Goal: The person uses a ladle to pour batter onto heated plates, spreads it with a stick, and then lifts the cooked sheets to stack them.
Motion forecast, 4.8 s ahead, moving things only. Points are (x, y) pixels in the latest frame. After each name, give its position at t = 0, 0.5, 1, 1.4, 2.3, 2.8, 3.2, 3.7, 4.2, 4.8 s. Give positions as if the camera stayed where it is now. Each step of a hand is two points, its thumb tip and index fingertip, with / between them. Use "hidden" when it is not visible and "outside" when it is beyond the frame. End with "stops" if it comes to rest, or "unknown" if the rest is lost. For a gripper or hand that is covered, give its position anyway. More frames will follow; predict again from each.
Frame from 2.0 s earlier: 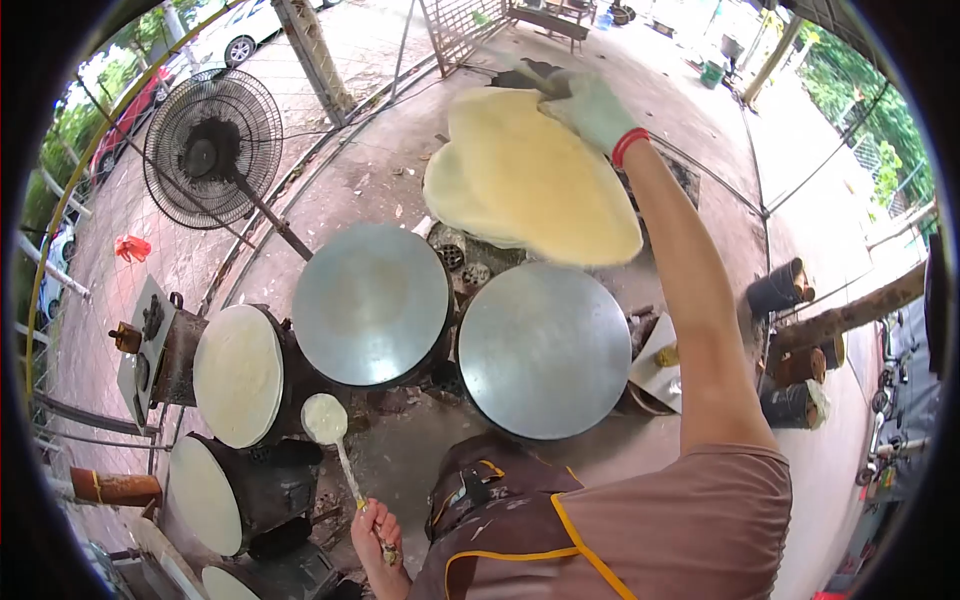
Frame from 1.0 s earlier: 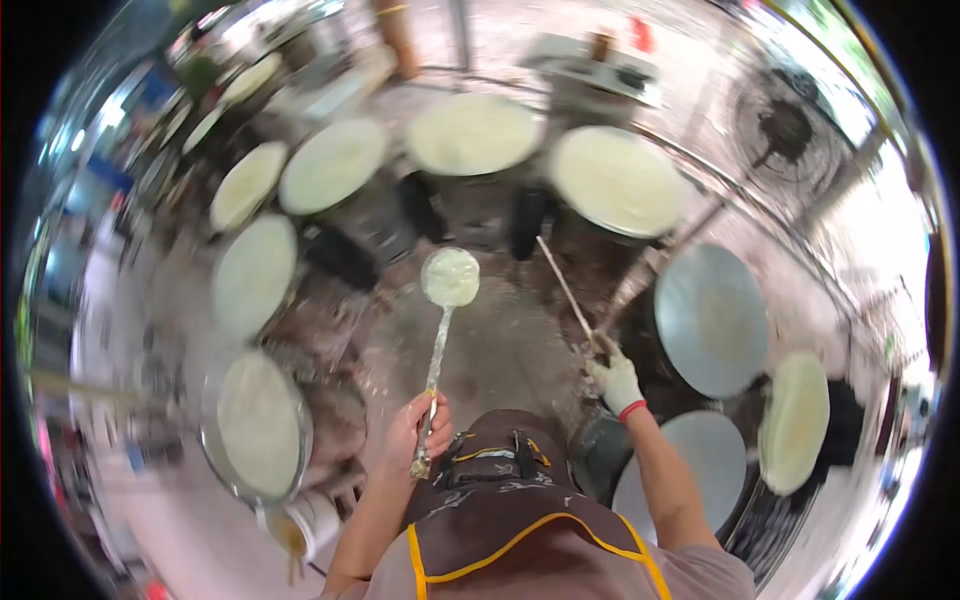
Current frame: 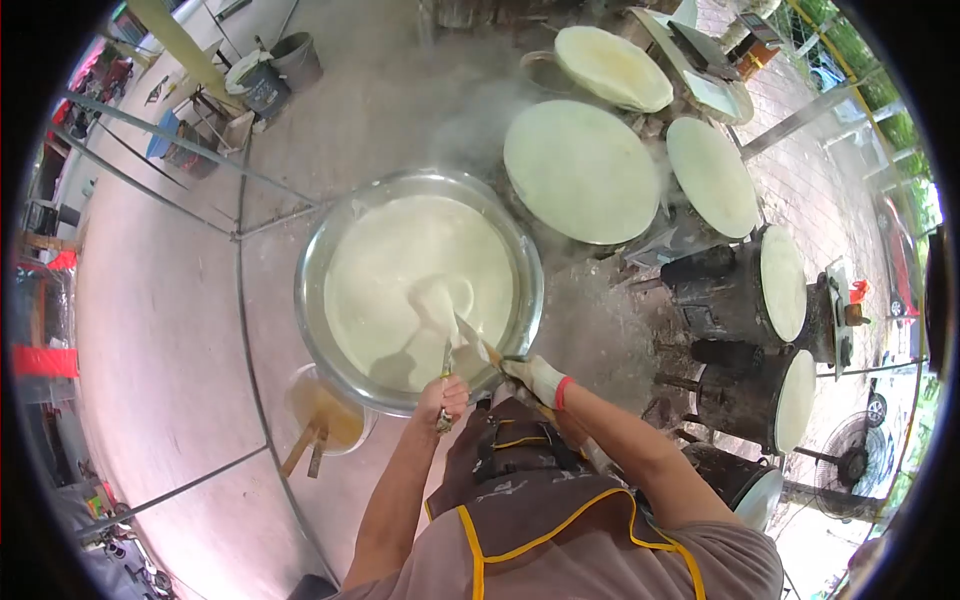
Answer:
long-handled metal ladle: (447, 352) (405, 145) (692, 410) (703, 566) outside outside (697, 597) (709, 582) (732, 567) (731, 560)
flat wooden spreader stick: (495, 357) (553, 235) (677, 420) (650, 585) outside outside outside outside outside (666, 599)
left hand: (454, 373)/(445, 384) (418, 290)/(412, 286) (652, 442)/(646, 446) (680, 572)/(680, 571) (660, 599)/(665, 598) (691, 583)/(693, 583) (711, 571)/(712, 577) (729, 550)/(728, 561) (729, 554)/(727, 553) (710, 562)/(710, 560)
right hand: (502, 358)/(497, 365) (582, 276)/(550, 252) (671, 457)/(673, 439) outside/(635, 597) outside outside outside outside outside outside

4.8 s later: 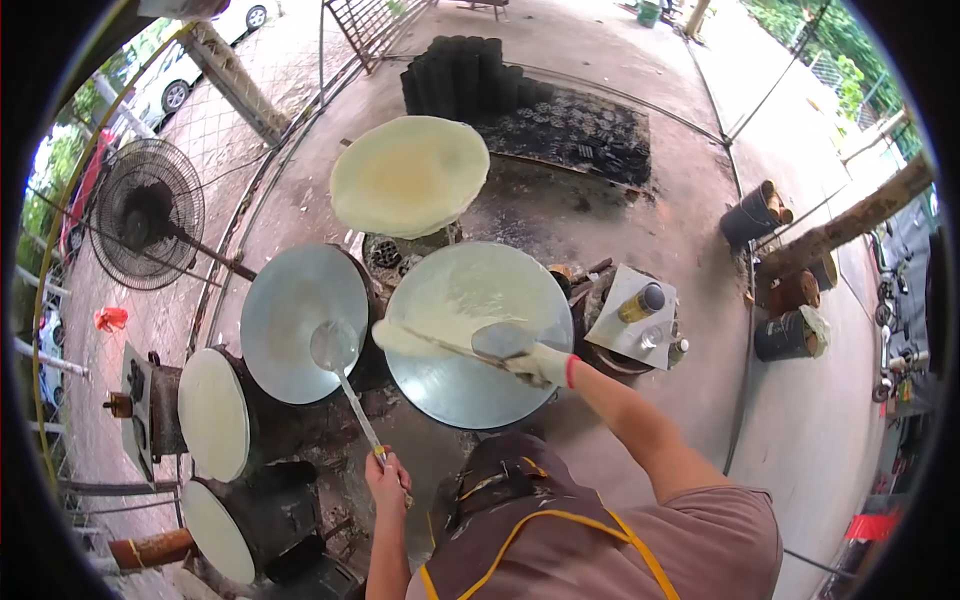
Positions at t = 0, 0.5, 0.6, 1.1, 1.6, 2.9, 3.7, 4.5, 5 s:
long-handled metal ladle: (350, 394) (422, 434) (431, 437) (447, 451) (408, 453) (329, 535) (450, 527) (440, 512) (483, 505)
flat wooden spreader stick: (477, 355) (558, 352) (549, 317) (521, 373) (559, 429) (467, 456) (565, 419) (571, 386) (538, 375)
left hand: (392, 455)/(390, 450) (452, 501)/(440, 493) (462, 508)/(449, 500) (475, 516)/(461, 506) (431, 533)/(424, 519) (367, 584)/(363, 577) (482, 588)/(479, 576) (453, 562)/(453, 554) (488, 545)/(491, 546)
right hand: (512, 359)/(509, 362) (557, 345)/(554, 351) (542, 326)/(538, 331) (545, 368)/(539, 371) (550, 448)/(544, 439) (483, 477)/(484, 471) (581, 441)/(580, 431) (563, 403)/(562, 391) (557, 389)/(549, 383)

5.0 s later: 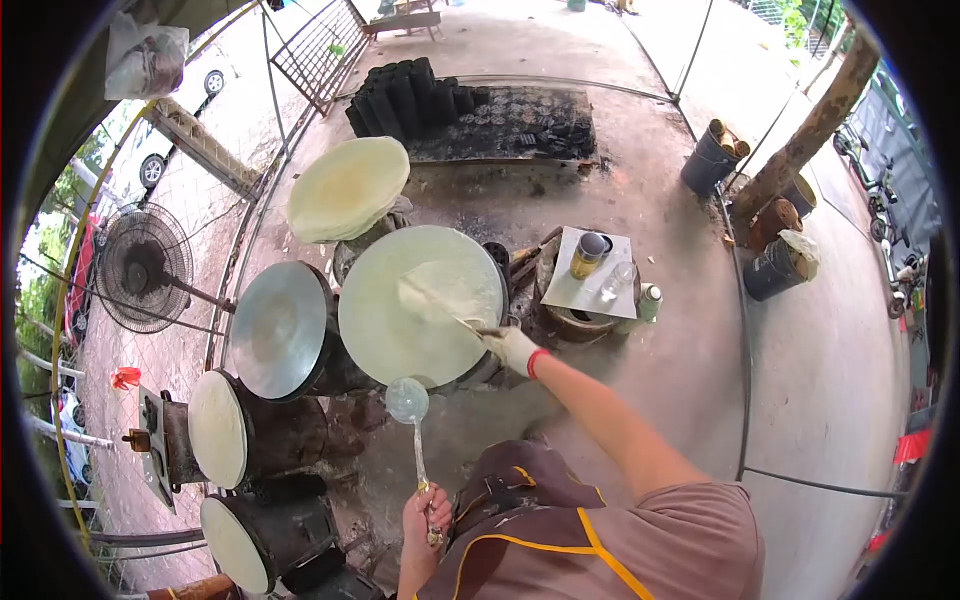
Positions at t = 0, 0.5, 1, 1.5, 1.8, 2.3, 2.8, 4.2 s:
long-handled metal ladle: (417, 446) (404, 388) (382, 395) (243, 329) (269, 309) (246, 308) (223, 325) (192, 405)
flat wooden spreader stick: (465, 324) (500, 370) (474, 363) (360, 332) (309, 332) (293, 349) (282, 326) (259, 341)
left hand: (427, 488)/(431, 489) (441, 426)/(437, 430) (398, 448)/(402, 445) (266, 381)/(266, 376) (269, 349)/(266, 342) (243, 349)/(238, 339) (218, 369)/(215, 348) (216, 428)/(215, 422)
right hand: (484, 333)/(479, 332) (505, 380)/(500, 375) (492, 375)/(486, 366) (365, 351)/(369, 344) (315, 356)/(322, 343) (286, 341)/(296, 338) (275, 330)/(282, 328) (267, 331)/(274, 334)

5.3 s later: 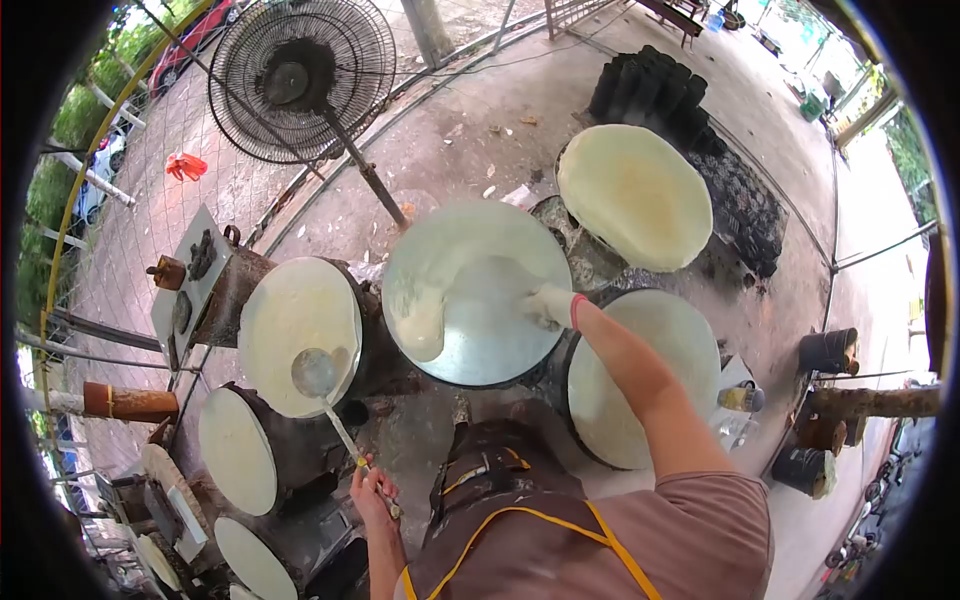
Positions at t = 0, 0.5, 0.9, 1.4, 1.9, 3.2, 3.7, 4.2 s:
long-handled metal ladle: (336, 423) (320, 435) (278, 462) (271, 467) (307, 481) (348, 448) (373, 438) (416, 452)
flat wooden spreader stick: (528, 303) (497, 367) (397, 409) (434, 410) (447, 427) (547, 349) (525, 347) (529, 337)
left hand: (374, 471)/(369, 458) (345, 487)/(346, 473) (290, 508)/(294, 499) (283, 516)/(288, 507) (319, 528)/(324, 520) (356, 506)/(362, 493) (372, 493)/(376, 482) (413, 499)/(420, 495)
right hand: (520, 306)/(519, 310) (521, 385)/(516, 380) (392, 404)/(390, 401) (419, 410)/(419, 407) (453, 437)/(459, 430) (539, 354)/(547, 337) (532, 372)/(536, 359) (531, 350)/(529, 340)

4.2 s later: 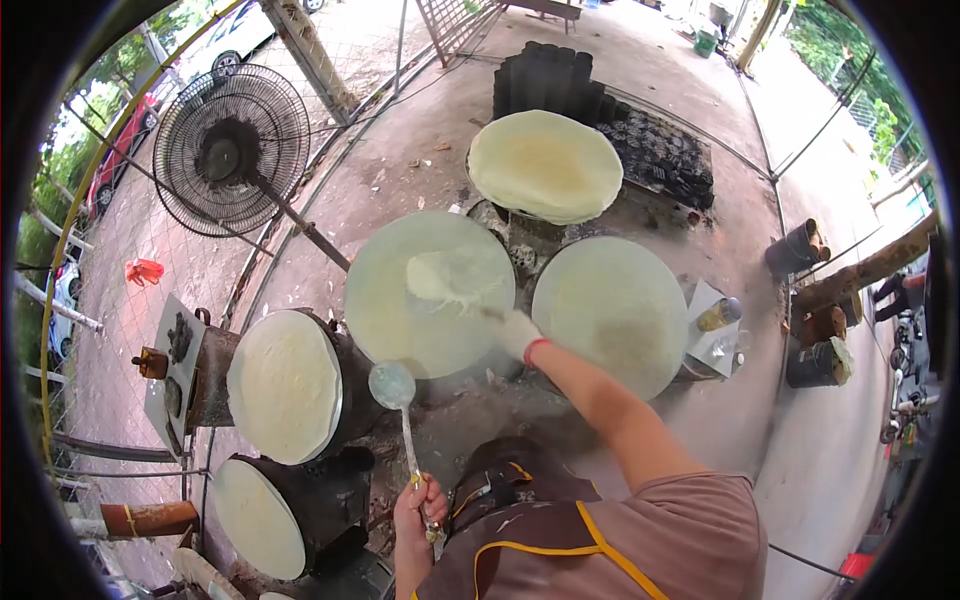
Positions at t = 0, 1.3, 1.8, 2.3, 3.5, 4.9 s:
long-handled metal ladle: (408, 435) (359, 464) (281, 596) outside outside outside
flat wooden spreader stick: (483, 310) (450, 381) (255, 468) (246, 490) (282, 468) (275, 475)
left hand: (419, 483)/(425, 479) (386, 495)/(388, 499) outside outside outside outside
right hand: (488, 320)/(484, 315) (457, 392)/(455, 389) (263, 481)/(273, 478) (248, 502)/(258, 492) (284, 484)/(289, 474) (274, 485)/(276, 481)

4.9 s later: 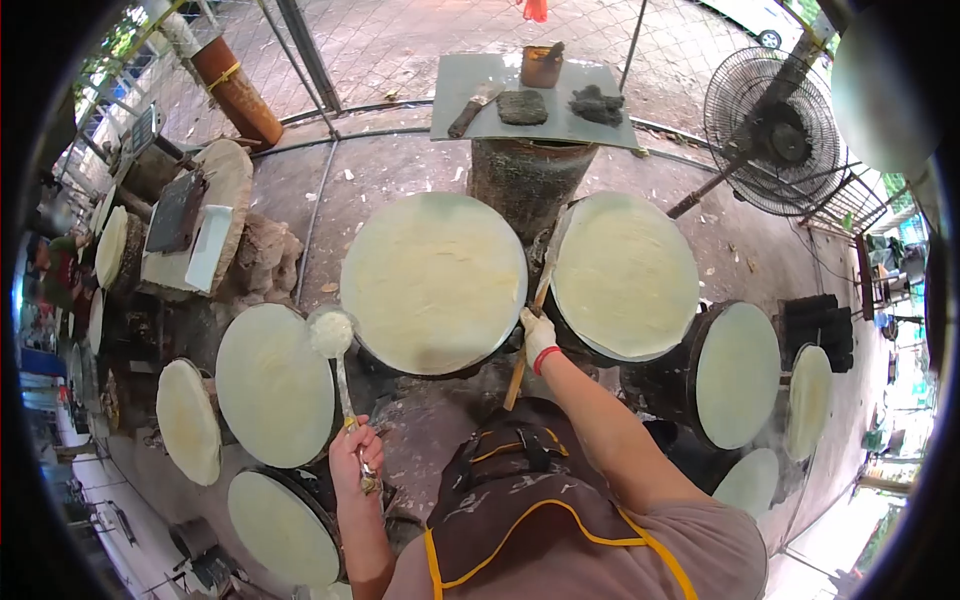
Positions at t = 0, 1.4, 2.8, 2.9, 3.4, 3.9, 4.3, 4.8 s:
long-handled metal ladle: (342, 384) (302, 412) (471, 335) (472, 332) (510, 332) (677, 379) (735, 390) (703, 430)
flat wooden spreader stick: (538, 304) (479, 268) (700, 323) (690, 339) (763, 292) (889, 386) (806, 417) (794, 385)
round pale yellow cooked sheet: (434, 282) (412, 275) (635, 275) (632, 276) (698, 267) (869, 408) (834, 409) (831, 412)
left hand: (359, 429)/(362, 418) (328, 454)/(329, 443) (466, 391)/(468, 382) (466, 390)/(468, 381) (509, 389)/(510, 381) (665, 418)/(667, 413) (720, 434)/(719, 444) (698, 475)/(698, 466)
right hand: (525, 308)/(525, 303) (472, 286)/(481, 282) (697, 318)/(701, 323) (687, 327)/(691, 332) (746, 291)/(742, 291) (880, 396)/(880, 391) (807, 425)/(808, 425) (792, 405)/(796, 396)

